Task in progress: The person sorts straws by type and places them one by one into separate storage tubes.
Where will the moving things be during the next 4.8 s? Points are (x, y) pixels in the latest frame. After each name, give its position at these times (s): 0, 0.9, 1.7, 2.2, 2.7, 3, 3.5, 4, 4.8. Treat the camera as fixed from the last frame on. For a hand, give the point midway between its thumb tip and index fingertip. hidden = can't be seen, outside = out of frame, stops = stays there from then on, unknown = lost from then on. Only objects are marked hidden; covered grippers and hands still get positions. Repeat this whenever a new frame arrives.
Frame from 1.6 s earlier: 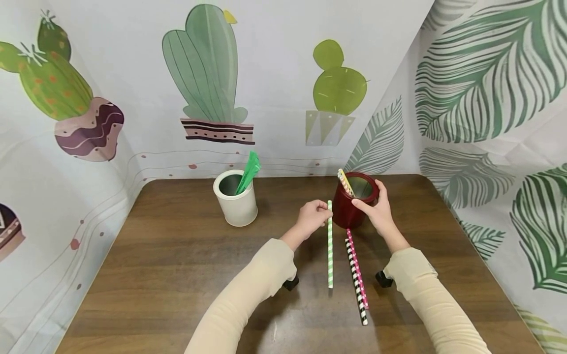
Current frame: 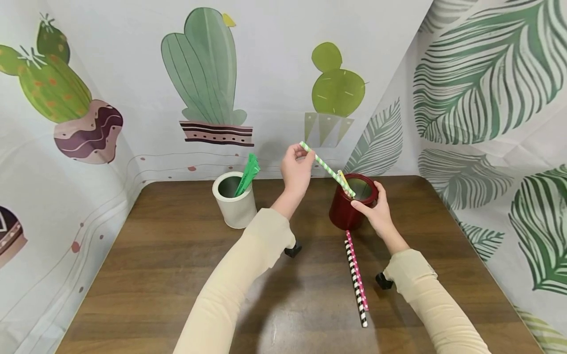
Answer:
green and white striped straw: (328, 169) (345, 181) stops
left hand: (312, 149) (339, 168) (344, 185) (341, 197) (340, 216) (341, 226) (348, 241) (352, 248) (347, 249)

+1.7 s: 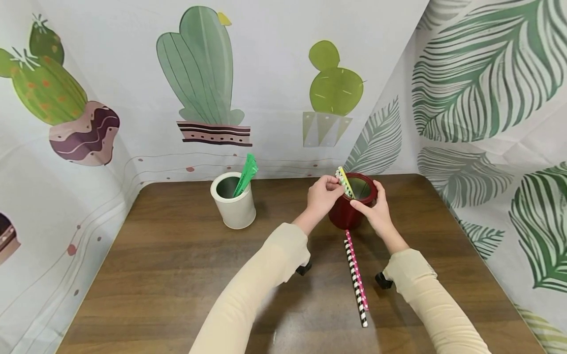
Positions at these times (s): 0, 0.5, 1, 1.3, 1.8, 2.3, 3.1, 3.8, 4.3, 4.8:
black and white striped straw: (355, 282) (355, 282) (355, 282) (355, 282) (355, 282) (356, 282) (345, 282) (333, 276) (335, 263) (334, 246)
left hand: (343, 185) (340, 196) (339, 216) (341, 226) (348, 241) (351, 248) (346, 249) (340, 248) (337, 234) (332, 215)

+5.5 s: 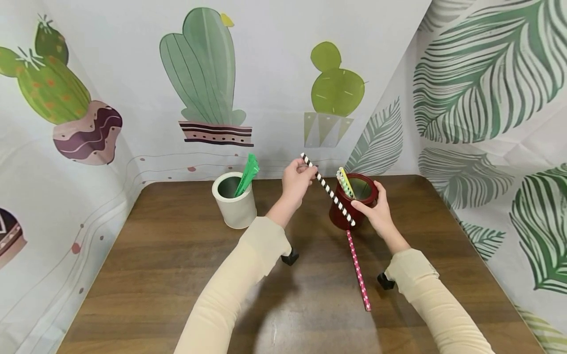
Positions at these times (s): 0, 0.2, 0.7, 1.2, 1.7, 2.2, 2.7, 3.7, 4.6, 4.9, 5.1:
black and white striped straw: (328, 190) (325, 177) (326, 167) (334, 174) (340, 181) (344, 185) stops
left hand: (316, 165) (310, 155) (311, 147) (322, 155) (333, 164) (341, 175) (339, 180) (335, 208) (347, 238) (350, 244) (352, 247)

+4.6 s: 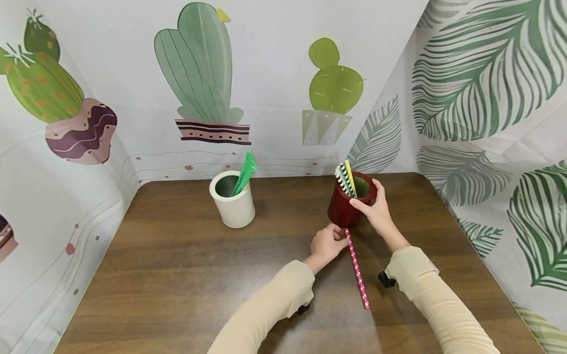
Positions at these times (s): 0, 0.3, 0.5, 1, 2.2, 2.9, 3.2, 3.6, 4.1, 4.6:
pink patterned straw: (357, 268) (357, 268) (357, 268) (357, 269) (337, 265) (333, 260) (325, 251) (318, 216) (319, 187) (320, 169)
left hand: (346, 236) (349, 243) (351, 245) (354, 250) (342, 252) (339, 244) (327, 232) (314, 199) (311, 172) (312, 158)

